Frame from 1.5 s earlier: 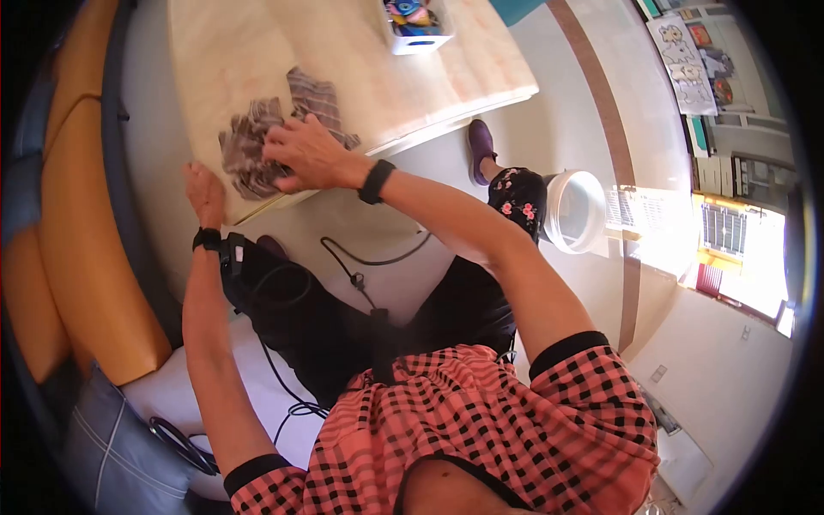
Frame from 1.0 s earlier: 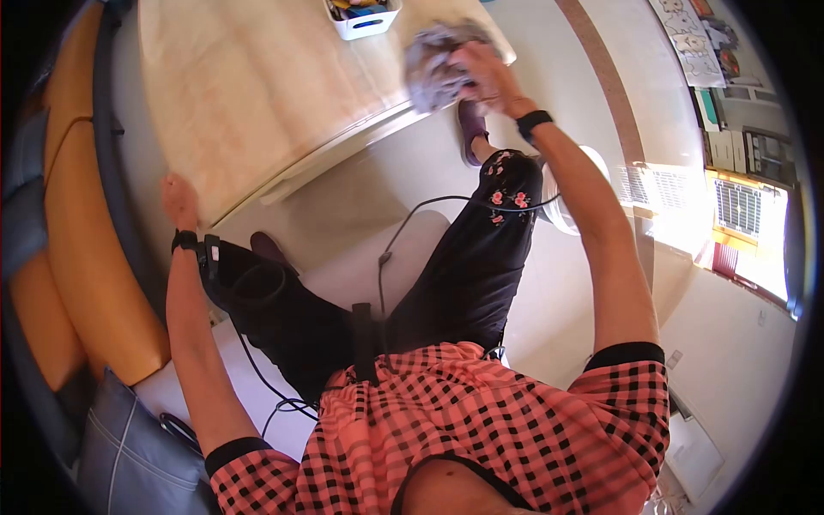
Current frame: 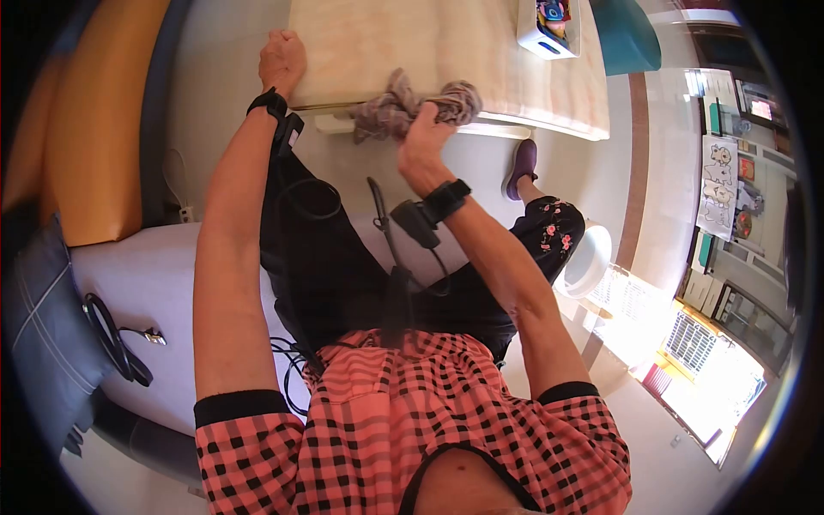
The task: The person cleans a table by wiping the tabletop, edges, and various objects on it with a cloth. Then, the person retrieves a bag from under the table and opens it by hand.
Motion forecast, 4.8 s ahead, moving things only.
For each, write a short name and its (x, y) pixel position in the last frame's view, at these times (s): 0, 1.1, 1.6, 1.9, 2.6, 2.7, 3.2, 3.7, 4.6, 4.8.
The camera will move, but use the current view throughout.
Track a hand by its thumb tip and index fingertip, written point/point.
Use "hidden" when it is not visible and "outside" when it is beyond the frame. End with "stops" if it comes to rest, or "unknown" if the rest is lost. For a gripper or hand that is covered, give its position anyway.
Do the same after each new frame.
brown striped cloth: (409, 107) (349, 137) (477, 140) (483, 146) (494, 156) (482, 154) (406, 149) (306, 149) (354, 116) (340, 115)
left hand: (286, 34)/(285, 35) (289, 33)/(285, 37) (279, 36)/(276, 43) (275, 40)/(275, 48) (266, 42)/(267, 50) (258, 47)/(262, 53) (268, 44)/(268, 51) (274, 41)/(273, 46) (300, 78)/(283, 66) (342, 106)/(341, 94)
right hand: (422, 108)/(428, 107) (373, 121)/(366, 118) (488, 117)/(494, 117) (438, 122)/(449, 109) (513, 138)/(508, 148) (531, 131)/(526, 140) (403, 127)/(418, 116) (298, 139)/(297, 132) (365, 106)/(362, 98) (353, 99)/(349, 101)

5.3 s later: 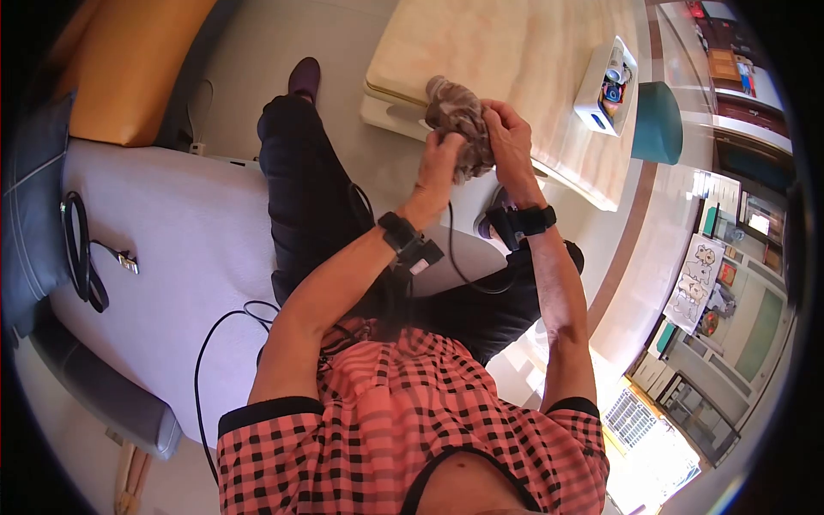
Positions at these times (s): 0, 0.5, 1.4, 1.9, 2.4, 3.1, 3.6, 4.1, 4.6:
brown striped cloth: (460, 125) (449, 140) (368, 35) (360, 36) (353, 36) (385, 118) (452, 139) (474, 140) (577, 198)
left hand: (457, 137)/(463, 129) (449, 144)/(456, 135) (351, 39)/(361, 36) outside (346, 38)/(349, 38) (375, 106)/(384, 99) (455, 133)/(469, 135) (466, 129)/(471, 138) (342, 41)/(345, 46)
right hand: (484, 111)/(474, 109) (514, 97)/(514, 89) (512, 101)/(513, 90) (512, 103)/(512, 89) (515, 103)/(517, 96) (522, 106)/(527, 103) (512, 161)/(508, 151) (478, 157)/(493, 145) (590, 205)/(599, 207)

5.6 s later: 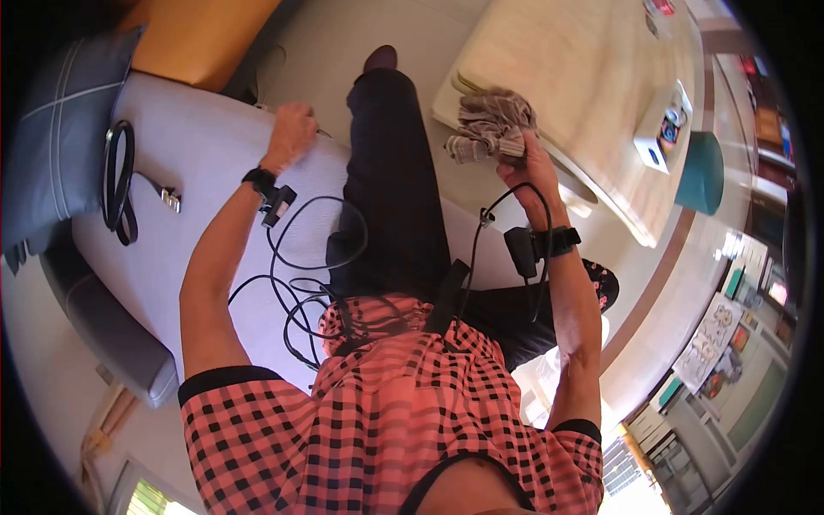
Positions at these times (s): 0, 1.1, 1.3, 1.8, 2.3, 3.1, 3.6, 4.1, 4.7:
brown striped cloth: (493, 125) (545, 70) (546, 73) (541, 73) (543, 60) (541, 66) (500, 25) outside outside
left hand: (311, 117)/(310, 115) (328, 132)/(332, 124) (334, 130)/(339, 122) (319, 153)/(318, 142) (330, 142)/(332, 131) outside outside outside outside
right hand: (522, 128)/(513, 132) (571, 89)/(568, 87) (560, 93)/(569, 84) (568, 86)/(573, 82) (566, 73)/(573, 76) (568, 75)/(570, 82) (554, 18)/(557, 16) (564, 40)/(568, 46) (561, 45)/(568, 46)

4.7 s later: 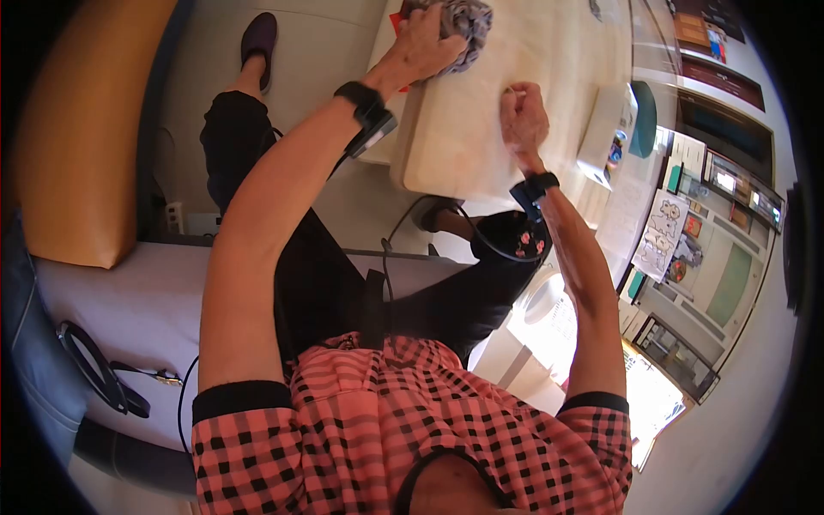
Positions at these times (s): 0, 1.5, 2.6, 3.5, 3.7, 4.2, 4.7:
brown striped cloth: (457, 28) outside (397, 32) (403, 92) (396, 74) (378, 29) (359, 85)
left hand: (449, 36)/(437, 16) outside (407, 43)/(416, 22) (437, 88)/(438, 74) (443, 67)/(444, 66) (380, 4)/outside (365, 75)/(362, 74)
right hand: (509, 93)/(515, 89) (512, 131)/(537, 103) (516, 118)/(533, 100) unknown

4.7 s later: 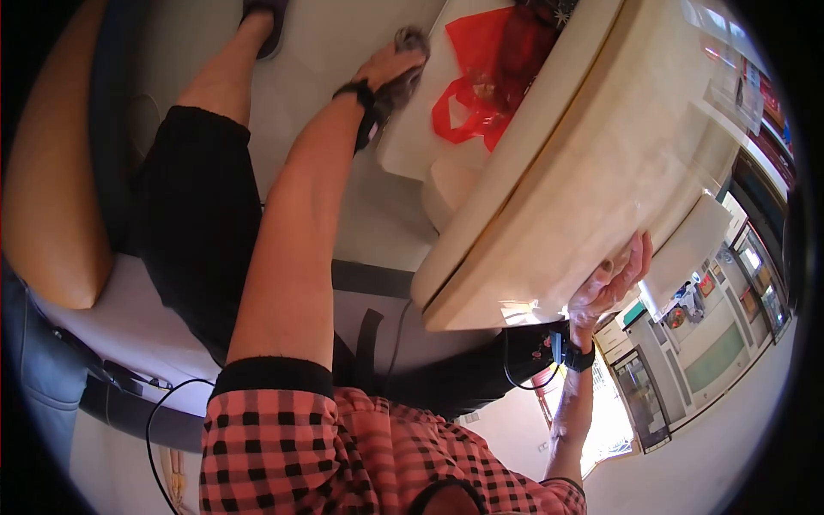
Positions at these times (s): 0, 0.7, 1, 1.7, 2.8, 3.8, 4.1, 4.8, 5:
brown striped cloth: (406, 67) (391, 63) (413, 82) (372, 199) (409, 55) (488, 2) (533, 18) (460, 17) (428, 69)
left hand: (418, 58)/(414, 51) (405, 82)/(376, 57) (425, 102)/(424, 78) (380, 210)/(371, 196) (415, 37)/(410, 43) (527, 22)/(529, 14) (535, 15)/(536, 10) (459, 31)/(459, 15) (439, 93)/(439, 74)

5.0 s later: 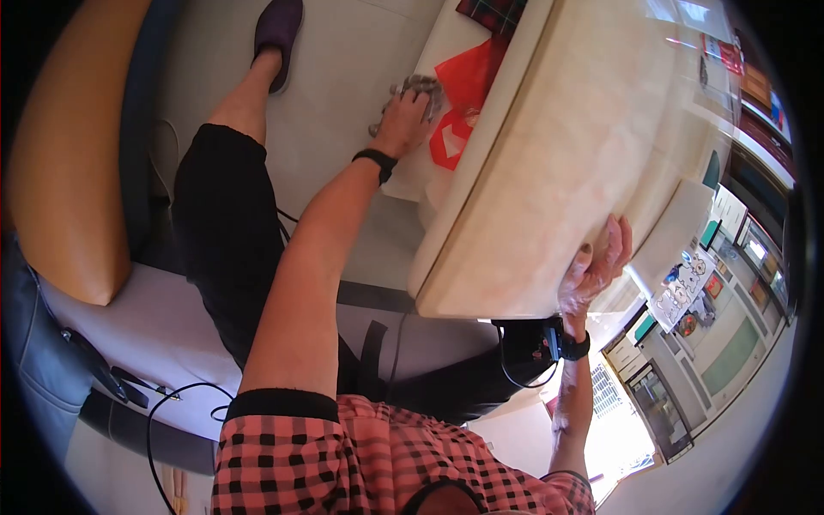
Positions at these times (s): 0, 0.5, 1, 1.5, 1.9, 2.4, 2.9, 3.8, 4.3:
brown striped cloth: (415, 98) (392, 163) (373, 246) (389, 189) (414, 226) (454, 156) (491, 90) (406, 335) (495, 398)
left hand: (425, 119)/(424, 102) (425, 184)/(427, 170) (401, 221)/(403, 209) (370, 146)/(386, 153) (456, 190)/(440, 211) unknown
right hand: (589, 245)/(615, 218) (591, 248)/(618, 227) stops

